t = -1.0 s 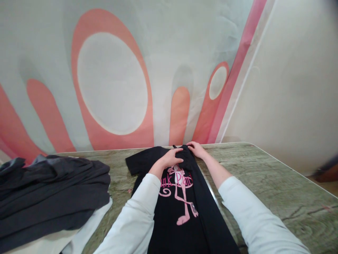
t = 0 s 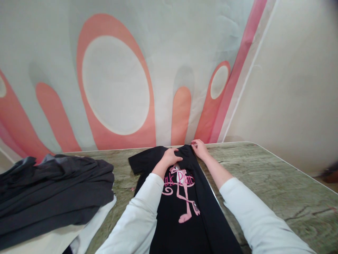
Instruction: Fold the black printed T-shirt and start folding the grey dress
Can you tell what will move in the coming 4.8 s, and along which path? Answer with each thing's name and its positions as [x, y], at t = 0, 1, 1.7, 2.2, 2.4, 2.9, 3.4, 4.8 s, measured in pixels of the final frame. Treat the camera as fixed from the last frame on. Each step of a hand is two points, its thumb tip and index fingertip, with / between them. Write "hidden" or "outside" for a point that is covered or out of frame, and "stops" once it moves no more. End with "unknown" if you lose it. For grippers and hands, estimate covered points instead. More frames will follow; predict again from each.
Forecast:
left hand: [182, 159]/[179, 151] [187, 169]/[191, 167] [187, 170]/[188, 170] [187, 170]/[188, 170] [185, 168]/[185, 169] [187, 172]/[190, 171] [185, 168]/[187, 168] [175, 160]/[181, 160]
right hand: [193, 145]/[191, 143] [189, 152]/[187, 149] [199, 185]/[192, 173] [199, 189]/[191, 182] [199, 192]/[190, 190] [198, 198]/[199, 196] outside/[209, 246] outside/[209, 251]

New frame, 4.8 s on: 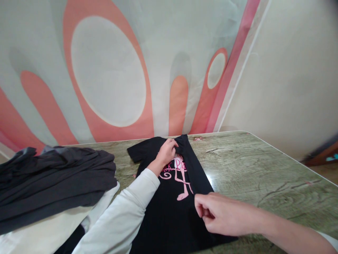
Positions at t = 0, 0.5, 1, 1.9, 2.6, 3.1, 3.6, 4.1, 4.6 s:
left hand: [173, 149]/[179, 148] [179, 151]/[182, 151] [192, 165]/[188, 152] [193, 165]/[188, 151] [167, 146]/[166, 142] [165, 147]/[167, 140] [164, 146]/[165, 142] [166, 146]/[166, 144] [167, 143]/[171, 143]
right hand: [211, 222]/[204, 219] [197, 172]/[192, 173] [187, 141]/[185, 137] [185, 142]/[182, 139] [185, 141]/[183, 139] [181, 143]/[180, 142] [175, 152]/[175, 152] stops

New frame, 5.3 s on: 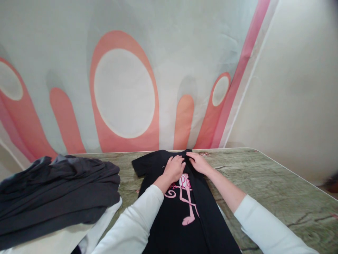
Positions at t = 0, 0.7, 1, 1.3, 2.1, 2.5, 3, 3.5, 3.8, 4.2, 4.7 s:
left hand: [184, 164]/[185, 161] [187, 169]/[184, 161] [183, 169]/[183, 161] [185, 169]/[185, 167] [189, 172]/[193, 168] [181, 172]/[189, 167] [199, 182]/[195, 168] [199, 182]/[194, 168] [199, 182]/[195, 168] [200, 182]/[195, 169] [195, 176]/[189, 164]
right hand: [190, 158]/[185, 155] [191, 154]/[191, 149] [193, 158]/[191, 154] [194, 162]/[192, 157] [196, 197]/[191, 180] [207, 225]/[196, 197] [192, 164]/[187, 158] [197, 154]/[195, 151] [194, 157]/[191, 155] [191, 156]/[188, 152] [187, 157]/[185, 152]

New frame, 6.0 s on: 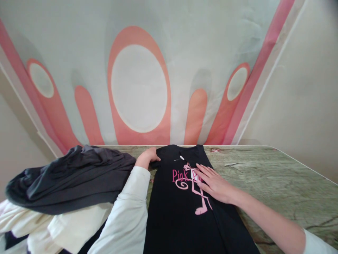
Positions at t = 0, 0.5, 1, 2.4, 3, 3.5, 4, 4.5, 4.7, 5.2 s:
black Pink Panther T-shirt: [192, 193] [198, 194] [198, 193] [201, 195] [200, 195] [199, 195] [199, 194] [198, 185] [201, 185] [203, 196]
left hand: [160, 160]/[158, 153] [161, 160]/[158, 157] [160, 153]/[159, 149] [188, 151]/[183, 146] [188, 156]/[187, 151] [194, 163]/[194, 156] [212, 182]/[208, 163] [205, 170]/[200, 154] [208, 185]/[207, 169] [220, 201]/[211, 184]
right hand: [199, 184]/[194, 169] [206, 185]/[200, 166] [205, 189]/[202, 172] [248, 239]/[238, 253] [252, 249]/outside [233, 197]/[231, 196] [257, 217]/[250, 215] [270, 225]/[267, 224] [271, 220]/[267, 221] [274, 207]/[268, 205]

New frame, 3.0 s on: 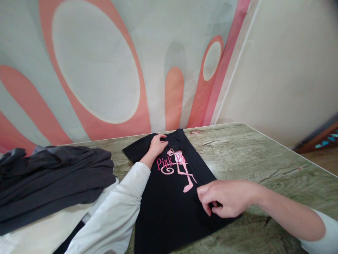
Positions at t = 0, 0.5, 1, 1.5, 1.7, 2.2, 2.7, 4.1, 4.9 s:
black Pink Panther T-shirt: [179, 177] [179, 177] [179, 176] [178, 168] [180, 167] [182, 177] [182, 175] [184, 170] [185, 169]
left hand: [168, 143]/[167, 138] [174, 148]/[174, 141] [190, 163]/[186, 146] [184, 153]/[179, 139] [186, 166]/[185, 151] [195, 179]/[189, 165] [154, 138]/[152, 139] [157, 133]/[154, 132] [156, 129]/[155, 128]
right hand: [220, 211]/[212, 220] [207, 172]/[206, 171] [226, 184]/[221, 184] [235, 187]/[233, 188] [235, 184]/[233, 185] [238, 173]/[235, 172] [238, 162]/[230, 161] [238, 162]/[233, 162] [238, 162]/[234, 163]

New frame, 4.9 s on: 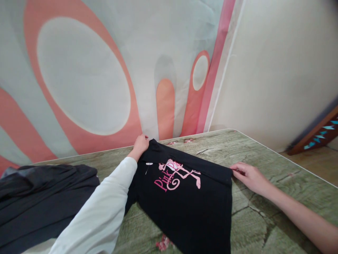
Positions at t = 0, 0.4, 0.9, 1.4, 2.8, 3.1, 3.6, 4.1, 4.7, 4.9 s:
black Pink Panther T-shirt: [179, 182] [179, 182] [179, 183] [180, 182] [179, 182] [179, 183] [179, 183] [179, 182] [178, 174] [177, 172]
left hand: [149, 140]/[148, 138] [155, 146]/[152, 140] [151, 147]/[148, 141] [163, 153]/[163, 148] [165, 167]/[167, 164] [166, 164]/[165, 164] [156, 161]/[155, 159] [136, 167]/[137, 155] [129, 157]/[131, 153] [129, 156]/[127, 153]
right hand: [233, 172]/[229, 173] [233, 172]/[229, 172] [232, 172]/[229, 173] [232, 172]/[230, 173] [231, 176]/[226, 172] [225, 183]/[220, 181] [225, 182]/[219, 177] [223, 192]/[214, 174] [220, 174]/[214, 164] [225, 190]/[222, 189]

